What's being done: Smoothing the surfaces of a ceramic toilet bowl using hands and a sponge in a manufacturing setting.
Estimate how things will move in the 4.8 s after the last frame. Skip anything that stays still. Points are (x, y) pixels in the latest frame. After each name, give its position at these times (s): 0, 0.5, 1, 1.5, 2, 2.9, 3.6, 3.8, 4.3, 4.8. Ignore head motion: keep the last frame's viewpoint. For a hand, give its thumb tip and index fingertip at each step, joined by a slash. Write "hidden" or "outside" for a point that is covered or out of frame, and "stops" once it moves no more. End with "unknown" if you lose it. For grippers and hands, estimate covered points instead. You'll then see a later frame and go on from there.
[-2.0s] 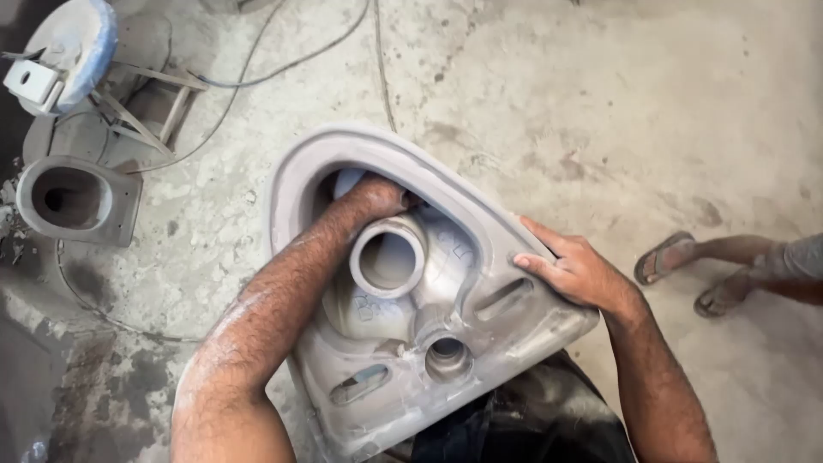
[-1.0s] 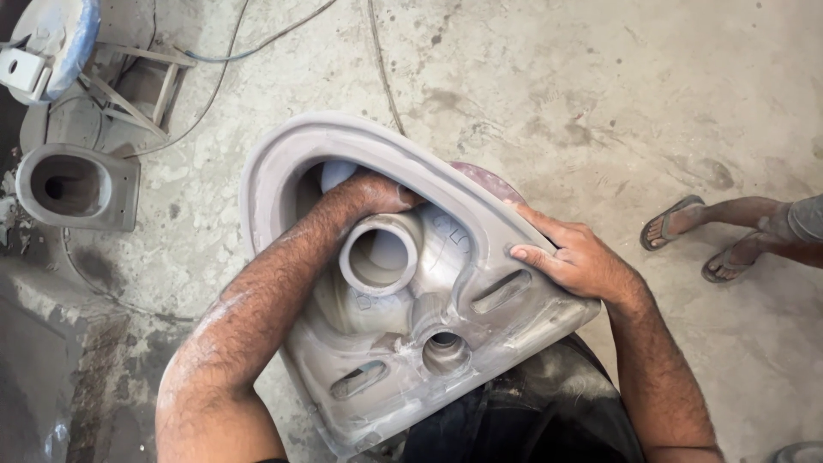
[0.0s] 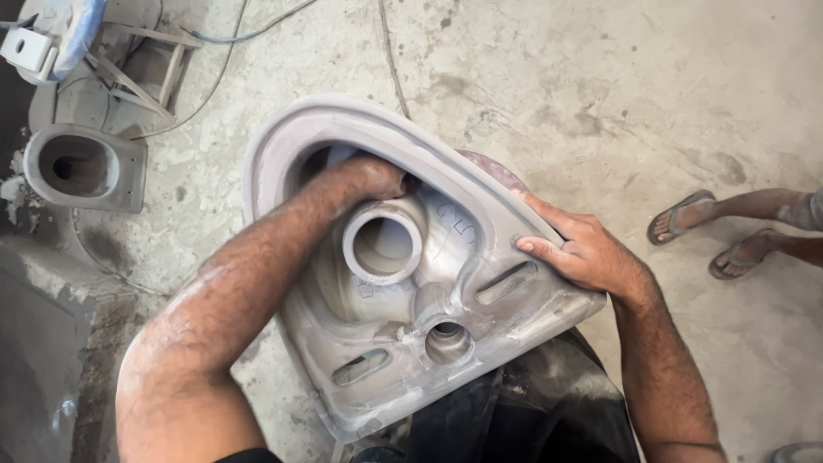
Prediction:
grey unglazed ceramic toilet bowl: (411, 273) (409, 274) (407, 273) (410, 278) (406, 281) (402, 279) (406, 271) (404, 271) (404, 267) (399, 260)
left hand: (416, 183)/(422, 165) (422, 173)/(427, 158) (426, 170)/(429, 162) (423, 173)/(417, 163) (418, 174)/(413, 165) (401, 190)/(408, 171) (405, 184)/(411, 166) (426, 197)/(421, 174) (408, 184)/(409, 166) (426, 178)/(429, 164)
right hand: (524, 244)/(524, 194) (521, 242)/(518, 193) (519, 244)/(512, 194) (520, 243)/(514, 192) (517, 246)/(511, 196) (511, 243)/(505, 194) (515, 237)/(509, 189) stops

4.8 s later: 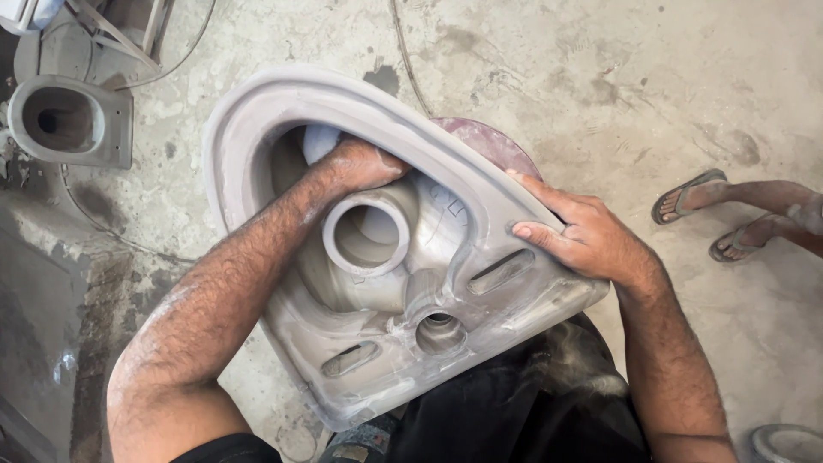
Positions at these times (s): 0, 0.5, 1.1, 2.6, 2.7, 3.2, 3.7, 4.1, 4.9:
grey unglazed ceramic toilet bowl: (392, 255) (389, 248) (396, 248) (398, 245) (403, 240) (404, 250) (397, 239) (406, 251) (399, 245)
left hand: (421, 157)/(424, 139) (418, 157)/(426, 145) (407, 152)/(420, 142) (424, 153)/(436, 140) (432, 147)/(440, 136) (399, 156)/(393, 140) (395, 146)/(399, 130) (424, 157)/(430, 142) (420, 163)/(430, 151)

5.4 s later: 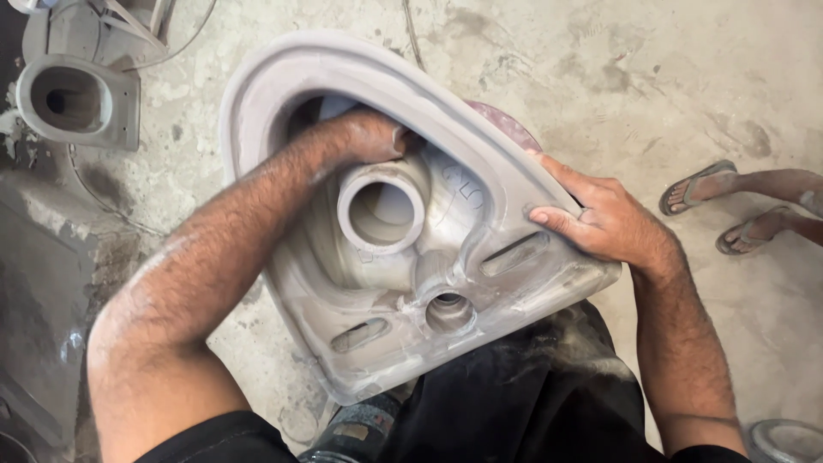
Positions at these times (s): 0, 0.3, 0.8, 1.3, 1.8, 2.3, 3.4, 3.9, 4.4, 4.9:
left hand: (414, 144)/(423, 133) (411, 144)/(437, 127) (444, 167)/(447, 138) (434, 161)/(443, 146) (415, 150)/(433, 137) (432, 140)/(433, 120) (409, 145)/(425, 131) (414, 146)/(419, 120) (434, 136)/(433, 115) (393, 157)/(414, 131)

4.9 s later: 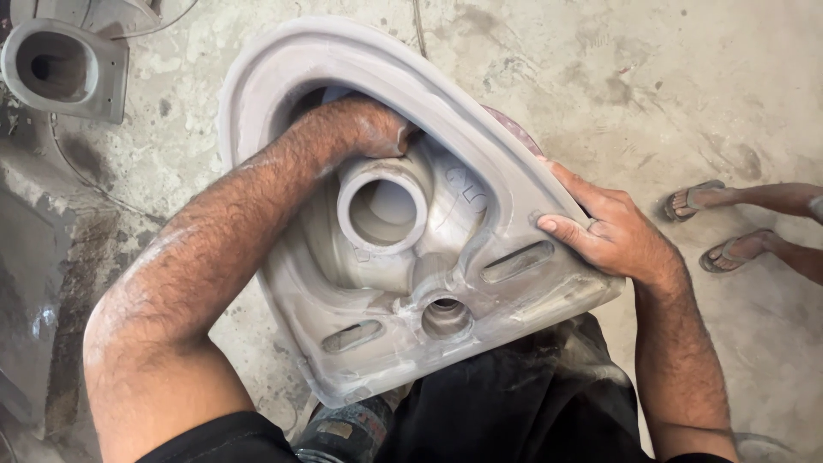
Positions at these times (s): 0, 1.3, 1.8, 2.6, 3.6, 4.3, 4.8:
left hand: (403, 149)/(426, 125) (410, 135)/(425, 119) (421, 130)/(427, 115) (431, 135)/(443, 118) (442, 131)/(440, 103) (424, 133)/(432, 108) (417, 142)/(431, 119)

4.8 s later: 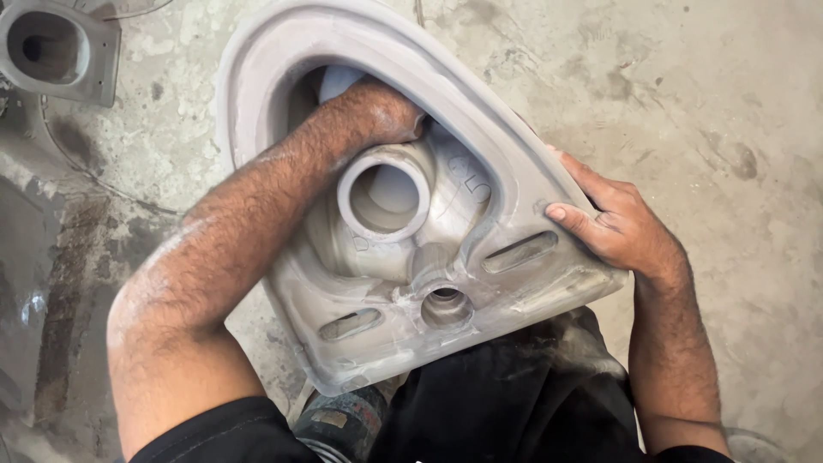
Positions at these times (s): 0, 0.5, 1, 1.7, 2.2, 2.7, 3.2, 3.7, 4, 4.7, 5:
left hand: (414, 128)/(429, 105) (426, 114)/(429, 95) (410, 128)/(427, 107) (419, 119)/(432, 92) (418, 126)/(428, 106) (421, 127)/(427, 103) (426, 123)/(435, 96) (422, 127)/(428, 105) (413, 124)/(419, 99) (423, 125)/(441, 102) (430, 115)/(434, 97)

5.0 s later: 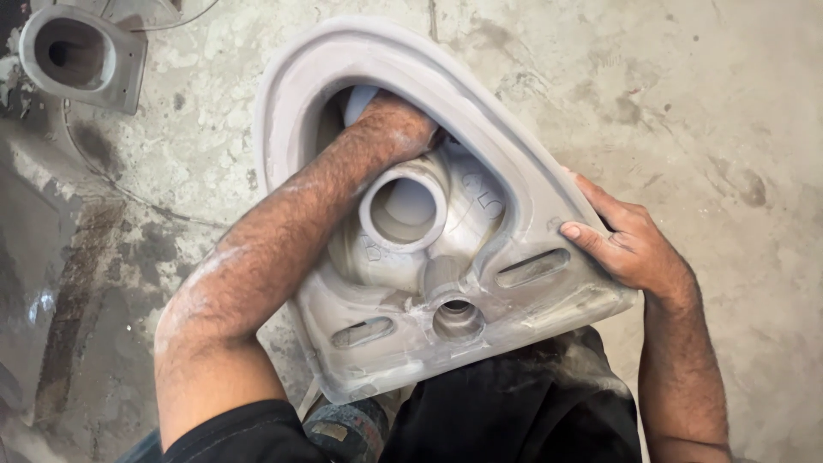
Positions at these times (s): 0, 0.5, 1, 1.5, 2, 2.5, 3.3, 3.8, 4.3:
left hand: (440, 130)/(444, 113) (453, 126)/(456, 105) (437, 134)/(458, 115) (439, 134)/(442, 113) (449, 136)/(458, 107) (438, 146)/(450, 123) (467, 140)/(474, 119) (446, 137)/(469, 119) (452, 141)/(468, 118)

